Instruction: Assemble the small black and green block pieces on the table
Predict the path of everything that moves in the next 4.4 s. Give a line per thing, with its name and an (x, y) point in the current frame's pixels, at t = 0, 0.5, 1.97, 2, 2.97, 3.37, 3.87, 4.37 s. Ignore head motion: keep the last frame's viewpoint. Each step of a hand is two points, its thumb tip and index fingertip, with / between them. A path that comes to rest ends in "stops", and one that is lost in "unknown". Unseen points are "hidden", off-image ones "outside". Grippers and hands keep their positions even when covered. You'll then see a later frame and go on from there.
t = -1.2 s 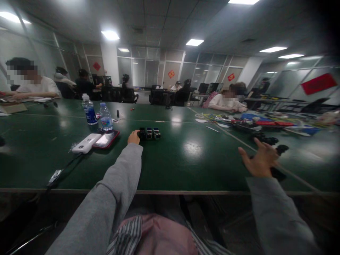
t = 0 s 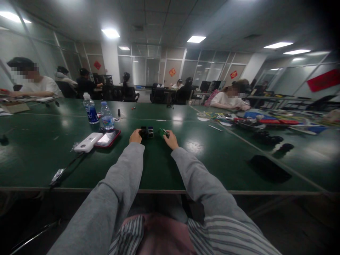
green and black block: (164, 133) (166, 135) (276, 159) (277, 159) (188, 139) (164, 133) stops
flat black block piece: (269, 169) (269, 169) (269, 169) (269, 169) (180, 141) (162, 135) stops
right hand: (164, 136)/(166, 131) (167, 133)/(171, 130) (268, 161)/(281, 155) (267, 161)/(281, 155) unknown

